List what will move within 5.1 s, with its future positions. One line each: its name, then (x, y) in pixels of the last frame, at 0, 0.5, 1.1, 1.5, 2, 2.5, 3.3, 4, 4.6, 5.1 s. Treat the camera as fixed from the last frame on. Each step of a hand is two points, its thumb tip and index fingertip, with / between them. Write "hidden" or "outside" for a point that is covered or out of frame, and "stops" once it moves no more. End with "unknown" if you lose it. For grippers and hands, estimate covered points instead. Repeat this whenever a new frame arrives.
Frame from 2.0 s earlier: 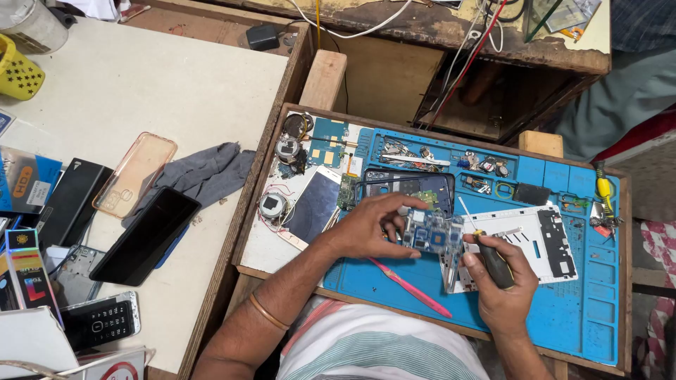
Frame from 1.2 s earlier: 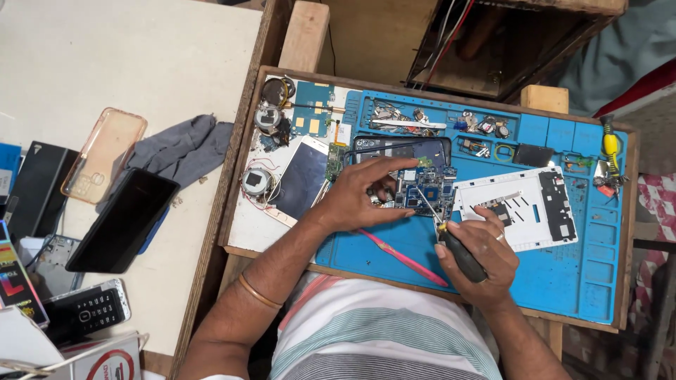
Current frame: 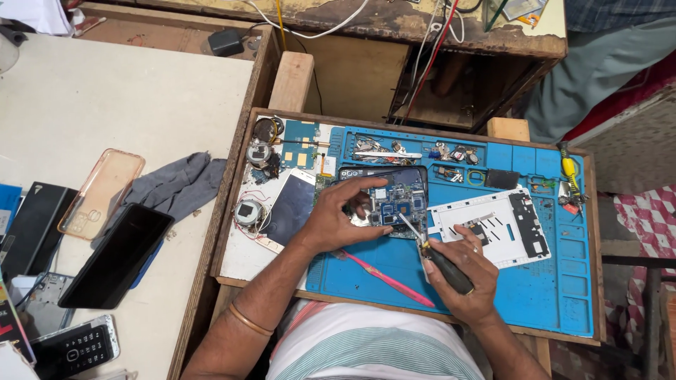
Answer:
blue circuit board: (398, 207) (392, 201) (411, 231) (420, 228) (420, 224) (421, 225) (422, 228) (403, 192) (408, 208) (409, 205)
black and yellow screwdriver: (440, 262) (446, 266) (453, 245) (458, 250) (459, 250) (459, 251) (460, 249) (471, 252) (462, 251) (482, 242)
left hand: (386, 233)/(385, 181) (382, 230)/(378, 181) (389, 256)/(398, 205) (402, 266)/(411, 198) unknown
right hand: (427, 264)/(432, 243) (434, 265)/(440, 248) (439, 254)/(446, 228) (439, 255)/(441, 232) (437, 253)/(437, 233) (437, 254)/(440, 232) (440, 253)/(439, 231) (456, 254)/(472, 235) (447, 253)/(461, 235) (470, 243)/(477, 225)

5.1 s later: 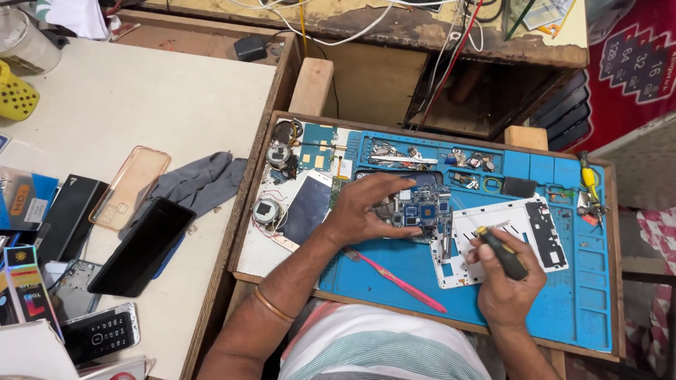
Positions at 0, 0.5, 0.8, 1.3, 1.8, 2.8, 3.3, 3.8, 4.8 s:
blue circuit board: (424, 209) (434, 226) (441, 222) (438, 221) (438, 221) (432, 213) (437, 226) (438, 228) (432, 215)
black and yellow screwdriver: (496, 249) (475, 257) (482, 254) (481, 254) (482, 253) (480, 278) (459, 272) (460, 272) (496, 248)
left hand: (415, 234)/(412, 183) (417, 252)/(428, 196) (412, 221)/(423, 187) (409, 216)/(418, 196) (411, 218)/(421, 194) (416, 238)/(420, 187) (420, 253)/(430, 200) (419, 252)/(429, 202) (412, 239)/(417, 187)
right hand: (484, 250)/(492, 232) (456, 257)/(465, 242) (463, 255)/(476, 242) (461, 257)/(473, 242) (463, 256)/(475, 241) (464, 277)/(472, 256) (442, 270)/(453, 251) (444, 270)/(454, 251) (483, 254)/(490, 235)

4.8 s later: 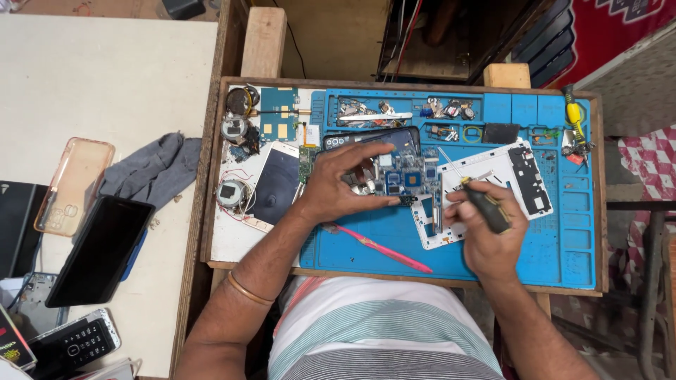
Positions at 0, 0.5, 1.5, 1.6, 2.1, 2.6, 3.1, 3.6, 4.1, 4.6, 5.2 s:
black and yellow screwdriver: (480, 202) (466, 207) (466, 209) (466, 209) (466, 212) (465, 212) (463, 212) (461, 211) (459, 211) (455, 211) (462, 209)
left hand: (392, 203)/(391, 147) (376, 169)/(387, 157) (374, 173)/(381, 162) (375, 172)/(382, 163) (375, 172)/(382, 151) (372, 172)/(380, 153) (371, 172)/(378, 154) (372, 169)/(377, 155) (371, 170)/(376, 156) (374, 169)/(374, 154) (389, 86)/(382, 61)
right hand: (467, 209)/(473, 189) (444, 212)/(456, 194) (443, 215)/(454, 197) (444, 214)/(454, 196) (443, 216)/(455, 197) (442, 217)/(453, 198) (441, 217)/(450, 199) (438, 218)/(447, 199) (436, 218)/(444, 199) (432, 218)/(438, 200) (439, 212)/(448, 195)

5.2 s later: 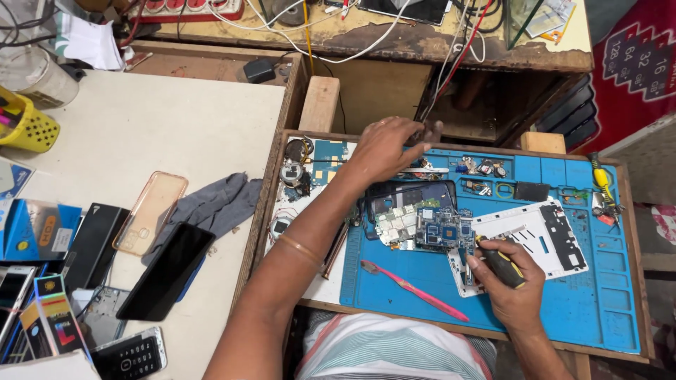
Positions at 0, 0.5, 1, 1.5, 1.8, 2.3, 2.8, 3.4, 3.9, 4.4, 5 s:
blue circuit board: (445, 230) (447, 250) (444, 292) (439, 273) (432, 259) (422, 272) (435, 295) (445, 273) (440, 213) (447, 211) (434, 233)
black and yellow screwdriver: (496, 261) (495, 288) (480, 302) (478, 295) (480, 297) (469, 303) (478, 309) (500, 301) (498, 237) (499, 238) (488, 263)
left hand: (430, 145)/(423, 124) (448, 147)/(427, 121) (449, 151)/(419, 173) (448, 154)/(423, 170) (448, 155)/(429, 167) (451, 154)/(428, 169) (445, 156)/(419, 174) (442, 143)/(437, 136) (438, 253)/(425, 175) (427, 193)/(412, 145) (445, 181)/(429, 164)
right hand: (473, 262)/(482, 246) (474, 285)/(484, 273) (458, 300)/(464, 289) (461, 289)/(467, 280) (463, 291)/(469, 281) (454, 294)/(461, 285) (447, 185)/(453, 177) (481, 293)/(490, 285) (477, 235)/(490, 222) (475, 237)/(487, 224) (466, 262)/(477, 247)

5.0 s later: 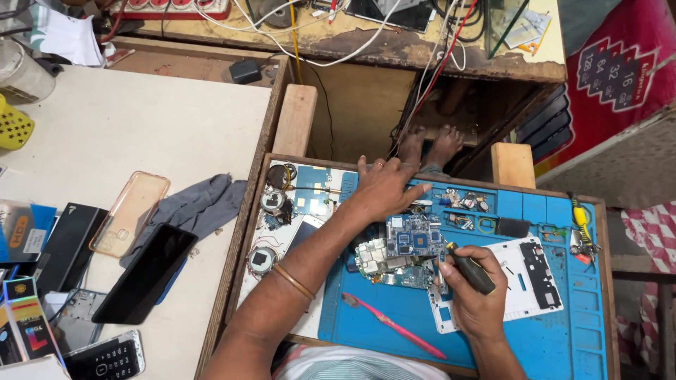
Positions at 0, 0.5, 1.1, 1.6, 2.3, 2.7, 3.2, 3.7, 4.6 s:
blue circuit board: (415, 237) (422, 236) (422, 207) (432, 208) (430, 211) stops
black and yellow screwdriver: (466, 267) (473, 269) (473, 237) (482, 246) (481, 247) (480, 246) (476, 247) (479, 243) (458, 266)
left hand: (427, 186)/(412, 169) (422, 192)/(410, 169) (398, 182)/(398, 161) (422, 237)/(414, 174) (395, 197)/(401, 188) (394, 199)/(397, 193) (394, 198)/(398, 189) (416, 241)/(414, 179) (416, 237)/(416, 184)
right hand: (445, 266)/(456, 252) (452, 269)/(463, 255) (453, 239)/(467, 225) (458, 241)/(476, 230) (456, 243)/(474, 232) (456, 244)/(473, 233) (454, 243)/(467, 231) (459, 240)/(472, 228) (444, 264)/(456, 246)

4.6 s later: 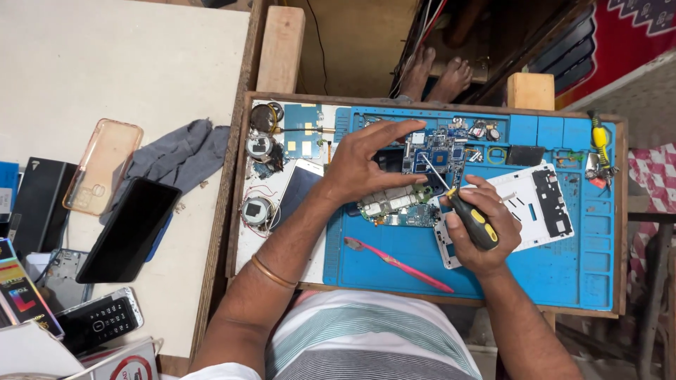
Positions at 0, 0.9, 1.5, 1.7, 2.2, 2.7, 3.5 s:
blue circuit board: (434, 154) (436, 160) (427, 148) (424, 144) (438, 158) (430, 163) (444, 154)
black and yellow screwdriver: (467, 214) (461, 211) (498, 195) (512, 186) (483, 190) (472, 192) (484, 189)
left hand: (421, 184)/(423, 123) (420, 188)/(424, 128) (413, 178)/(411, 115) (412, 174)/(407, 111) (419, 187)/(422, 125) (403, 143)/(411, 130) (411, 163)/(416, 118)
right hand: (451, 212)/(466, 193) (446, 210)/(454, 191) (486, 192)/(495, 174) (494, 182)/(504, 164) (462, 186)/(468, 169) (452, 191)/(455, 174) (463, 185)/(463, 171)

